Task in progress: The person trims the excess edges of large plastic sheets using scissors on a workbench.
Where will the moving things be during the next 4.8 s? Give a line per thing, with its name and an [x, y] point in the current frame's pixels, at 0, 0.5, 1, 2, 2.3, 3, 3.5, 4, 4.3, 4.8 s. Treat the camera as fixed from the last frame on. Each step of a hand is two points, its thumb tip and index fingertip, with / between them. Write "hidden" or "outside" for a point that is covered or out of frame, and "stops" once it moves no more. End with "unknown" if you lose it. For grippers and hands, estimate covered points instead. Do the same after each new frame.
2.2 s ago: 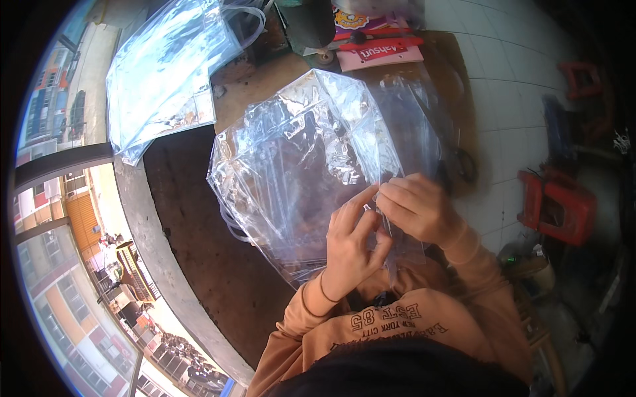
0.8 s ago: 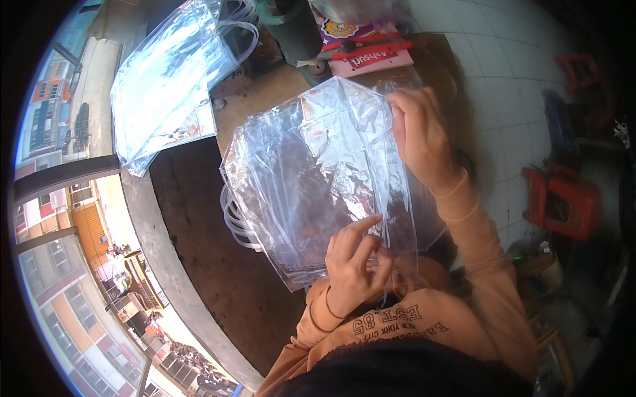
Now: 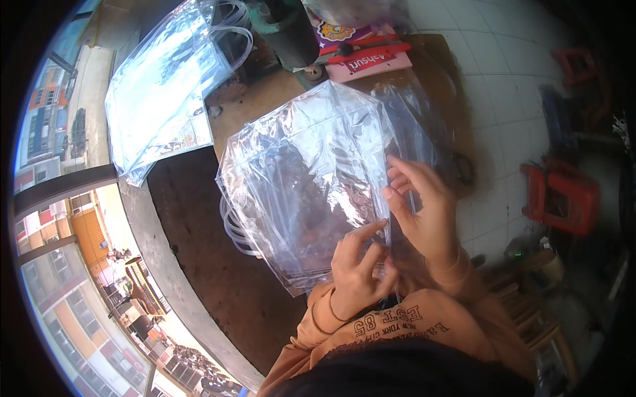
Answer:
clear plastic bag: [310, 184] [300, 202] [320, 206] [329, 200] [340, 201] [346, 230] [351, 222] [349, 217] [343, 212] [342, 211]
black-handled scissors: [450, 154] [450, 154] [450, 154] [451, 158] [489, 171] [457, 219] [457, 226] [449, 218] [435, 203] [436, 211]
left hand: [383, 261]/[382, 254] [365, 179]/[379, 164] [359, 155]/[362, 146] [336, 120]/[335, 107] [336, 129]/[324, 115] [370, 161]/[342, 130] [361, 137]/[334, 109] [359, 127]/[327, 98] [342, 123]/[310, 99] [356, 156]/[336, 110]
right hand: [387, 190]/[390, 165] [381, 190]/[387, 190] [392, 198]/[395, 191] [449, 181]/[457, 151] [471, 204]/[479, 164] [470, 267]/[428, 204] [456, 283]/[423, 213] [449, 282]/[421, 203] [430, 266]/[417, 198] [442, 274]/[407, 201]

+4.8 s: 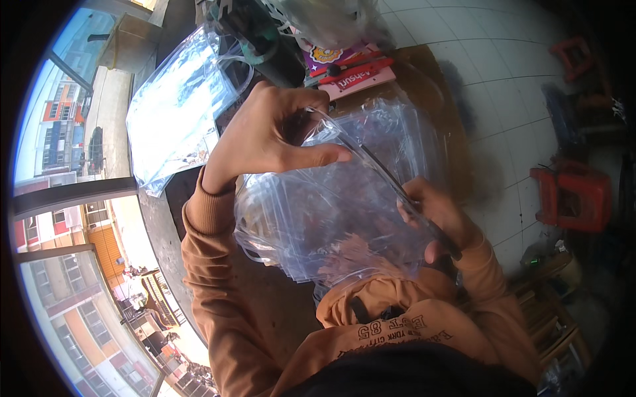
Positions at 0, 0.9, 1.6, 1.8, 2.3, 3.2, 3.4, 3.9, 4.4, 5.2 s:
clear plastic bag: [330, 208] [332, 203] [331, 205] [333, 207] [337, 205] [340, 206] [338, 207] [339, 205] [338, 207] [340, 217]
black-handled scissors: [405, 197] [396, 183] [400, 191] [401, 192] [402, 188] [403, 185] [403, 186] [402, 185] [401, 186] [398, 192]
left hand: [339, 158]/[321, 121] [338, 120]/[316, 138] [336, 151]/[330, 145] [334, 148]/[326, 149] [334, 138]/[327, 150] [338, 141]/[329, 149] [339, 144]/[327, 153] [343, 148]/[328, 158] [348, 159]/[331, 165] [357, 178]/[340, 169]
right hand: [432, 267]/[398, 202] [420, 249]/[389, 189] [420, 254]/[389, 195] [420, 257]/[388, 196] [427, 252]/[394, 197] [415, 251]/[396, 189] [428, 258]/[396, 194] [423, 257]/[397, 193] [424, 265]/[400, 196] [423, 272]/[400, 202]

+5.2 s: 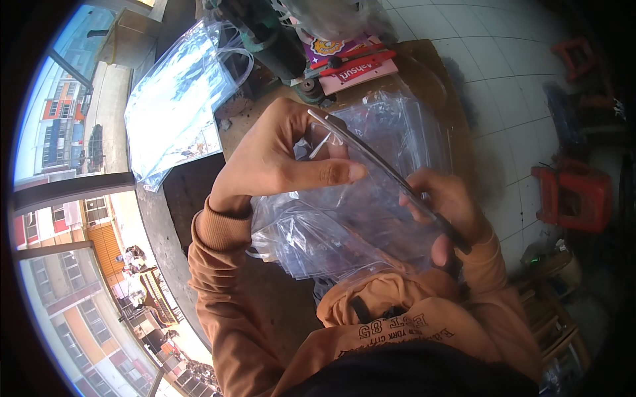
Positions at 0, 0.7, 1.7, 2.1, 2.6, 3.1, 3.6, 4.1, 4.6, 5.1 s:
clear plastic bag: [343, 210] [348, 219] [293, 210] [355, 248] [363, 225] [362, 171] [362, 153] [165, 185] [159, 309] [353, 188]
black-handled scissors: [402, 185] [400, 186] hidden hidden hidden hidden hidden hidden [450, 165] [450, 165]
left hand: [360, 169]/[343, 160] [363, 206]/[345, 181] [148, 321]/[167, 296] [261, 365]/[261, 343] [264, 309]/[242, 250] [230, 223]/[200, 225] [206, 214]/[175, 188] [128, 332]/[124, 328] outside [457, 255]/[463, 213]
right hand: [428, 269]/[403, 196] [427, 278]/[404, 201] [485, 228]/[449, 168] [474, 222]/[444, 143] [533, 151]/[551, 135] [538, 119]/[548, 104] [537, 113]/[540, 100] [429, 164]/[430, 125] [291, 371]/[211, 356] [437, 190]/[431, 177]

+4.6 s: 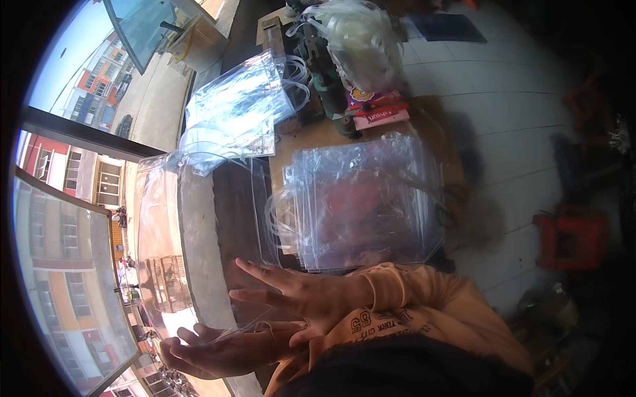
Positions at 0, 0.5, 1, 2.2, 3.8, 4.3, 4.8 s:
clear plastic bag: [204, 243] [367, 199] [366, 202] [358, 192] [354, 195] stops
clear plastic bag: [238, 109] [238, 109] [238, 109] [238, 109] [240, 104] [135, 130] [276, 135]
left hand: [165, 342]/[147, 334] [442, 250]/[446, 217] [357, 212]/[339, 187] [350, 240]/[347, 235] [252, 122]/[254, 112] [116, 170]/[119, 160] [227, 159]/[183, 168]
right hand: [292, 337]/[237, 290] [432, 212]/[428, 202] [429, 195]/[444, 169] [383, 239]/[385, 216] [388, 248]/[396, 238] [378, 235]/[383, 218] [364, 216]/[383, 185]

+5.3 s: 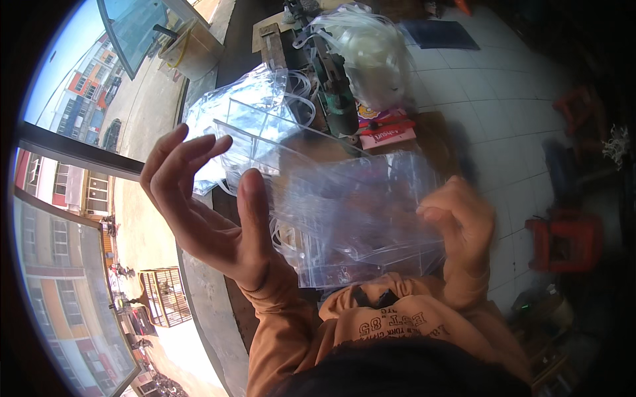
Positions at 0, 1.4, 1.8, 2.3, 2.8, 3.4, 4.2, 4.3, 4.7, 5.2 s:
clear plastic bag: [333, 189] [326, 204] [313, 188] [329, 198] [317, 206] [306, 202] [323, 229] [324, 233] [350, 227] [353, 222]
left hand: [257, 160]/[201, 136] [201, 129]/[209, 138] [207, 154]/[207, 153] [241, 160]/[236, 147] [189, 126]/[197, 127] [170, 140]/[176, 134] [339, 306]/[350, 308] [375, 297]/[390, 296] [410, 290]/[406, 279] [389, 283]/[391, 267]
right hand: [417, 207]/[427, 207] [446, 198]/[430, 194] [443, 180]/[442, 177] [456, 179]/[448, 189] [436, 201]/[412, 211] [421, 218]/[424, 220] [398, 268]/[384, 237] [404, 285]/[385, 250] [421, 286]/[411, 259] [418, 280]/[421, 263]

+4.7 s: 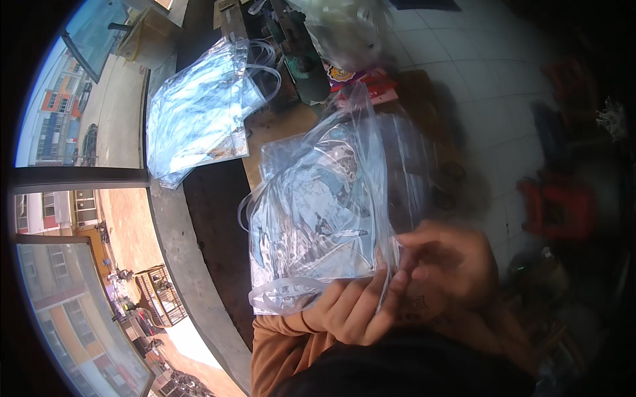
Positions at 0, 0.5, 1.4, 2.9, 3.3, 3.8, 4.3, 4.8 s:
black-handled scissors: [442, 174] [442, 174] [442, 174] [438, 176] [456, 205] [413, 223] stops
clear plastic bag: [323, 213] [328, 206] [300, 209] [331, 177] [329, 171] [326, 169] stops
left hand: [402, 276]/[396, 267] [378, 269]/[378, 253] [345, 268]/[348, 252] [372, 236]/[382, 233] [383, 226]/[391, 217] [380, 223]/[395, 211] [385, 223]/[397, 214] [380, 217]/[395, 212]
right hand: [414, 275]/[401, 243] [411, 266]/[412, 246] [359, 261]/[351, 246] [447, 198]/[440, 169] [456, 255]/[445, 223] [428, 286]/[408, 265] [421, 291]/[407, 258] [431, 278]/[409, 257]

